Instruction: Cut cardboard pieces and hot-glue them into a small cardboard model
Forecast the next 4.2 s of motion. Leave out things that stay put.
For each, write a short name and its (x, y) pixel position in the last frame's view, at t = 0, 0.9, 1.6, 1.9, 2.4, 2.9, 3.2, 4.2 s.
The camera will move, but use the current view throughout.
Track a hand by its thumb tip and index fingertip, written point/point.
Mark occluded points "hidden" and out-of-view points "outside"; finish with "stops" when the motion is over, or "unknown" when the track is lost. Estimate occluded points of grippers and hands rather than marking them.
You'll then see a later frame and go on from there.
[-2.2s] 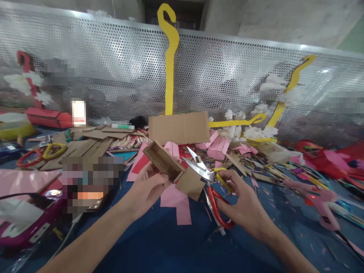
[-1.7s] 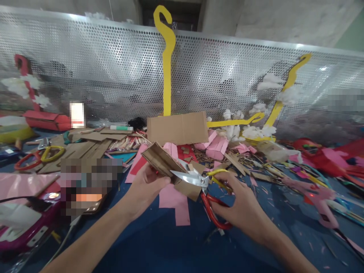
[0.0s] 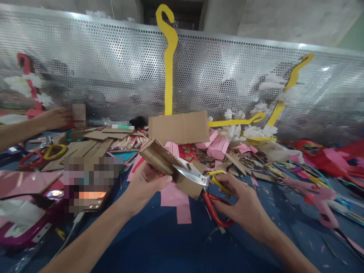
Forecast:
small brown cardboard box model: (161, 161) (161, 161) (164, 163) (165, 165) (165, 164) (165, 165) (167, 164) (169, 167)
left hand: (173, 175)/(169, 164) (171, 177)/(169, 164) (174, 182)/(173, 167) (175, 184)/(176, 169) (176, 184)/(175, 168) (175, 183)/(174, 166) (174, 184)/(173, 167) (176, 186)/(178, 165)
right hand: (212, 196)/(213, 182) (213, 195)/(212, 184) (208, 201)/(215, 184) (214, 200)/(213, 185) (212, 198)/(214, 189) (215, 194)/(215, 190) (215, 191)/(216, 183) (212, 198)/(214, 185)

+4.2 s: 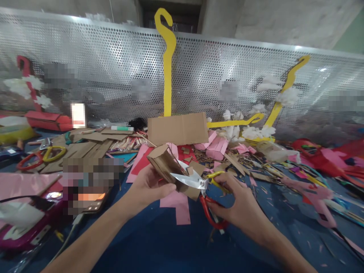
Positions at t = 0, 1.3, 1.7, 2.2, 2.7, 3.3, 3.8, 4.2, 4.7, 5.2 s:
small brown cardboard box model: (168, 168) (164, 167) (164, 167) (167, 169) (168, 169) (170, 174) (170, 173) (170, 173) (172, 176) (172, 177)
left hand: (175, 187)/(176, 166) (175, 185)/(173, 168) (174, 184)/(172, 168) (177, 188)/(175, 172) (176, 188)/(176, 170) (179, 194)/(181, 179) (179, 192)/(180, 176) (181, 192)/(184, 175) (183, 198)/(184, 177) (183, 198)/(182, 177)
right hand: (211, 199)/(212, 186) (209, 195)/(211, 186) (209, 194)/(210, 185) (207, 201)/(214, 185) (210, 200)/(213, 188) (209, 199)/(213, 187) (209, 198)/(213, 189) (211, 197)/(213, 188) (204, 203)/(211, 188) (213, 200)/(214, 190)

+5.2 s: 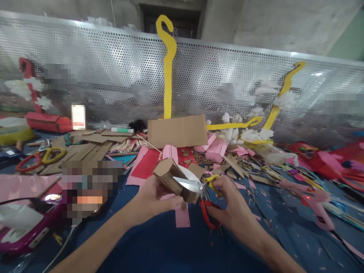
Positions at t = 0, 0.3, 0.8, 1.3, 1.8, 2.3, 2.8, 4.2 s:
small brown cardboard box model: (172, 179) (172, 179) (172, 179) (173, 182) (173, 182) (173, 183) (173, 181) (176, 185)
left hand: (183, 200)/(182, 179) (183, 201)/(183, 178) (184, 199)/(184, 181) (184, 203)/(183, 182) (185, 203)/(182, 180) (185, 204)/(183, 179) (179, 192)/(179, 172) (180, 193)/(181, 172)

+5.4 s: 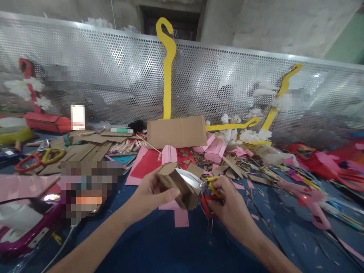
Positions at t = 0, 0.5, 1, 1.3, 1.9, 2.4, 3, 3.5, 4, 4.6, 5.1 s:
right hand: (211, 198)/(213, 193) (205, 200)/(211, 186) stops

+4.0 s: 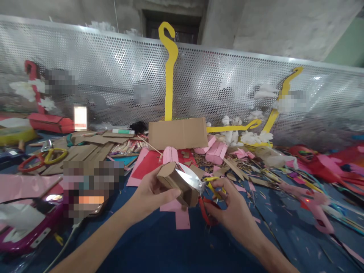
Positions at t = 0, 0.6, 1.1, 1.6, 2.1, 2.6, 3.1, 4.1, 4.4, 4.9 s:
left hand: (179, 192)/(180, 172) (177, 191)/(182, 173) (179, 192)/(182, 171) (177, 193)/(180, 172) (180, 192)/(182, 176) (180, 192)/(182, 175) (181, 193)/(182, 180) (179, 191)/(179, 175) stops

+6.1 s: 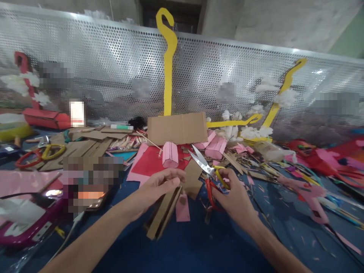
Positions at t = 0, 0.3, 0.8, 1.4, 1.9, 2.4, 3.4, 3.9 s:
scissors with red and yellow handles: (210, 173) (211, 173) (215, 178) (200, 194) (199, 195) (198, 193) (198, 194) (204, 188)
left hand: (182, 178)/(185, 177) (182, 194)/(189, 179) (185, 189)/(187, 183) (181, 183)/(184, 179) (181, 180)/(183, 179) (185, 186)/(182, 179) (182, 186)/(183, 179) (183, 181)/(182, 180)
right hand: (212, 185)/(215, 174) (213, 185)/(215, 173) (208, 186)/(211, 176) (202, 209)/(200, 185) (206, 206)/(200, 186) (206, 205)/(200, 190) (203, 208)/(207, 204) (203, 200)/(209, 198)

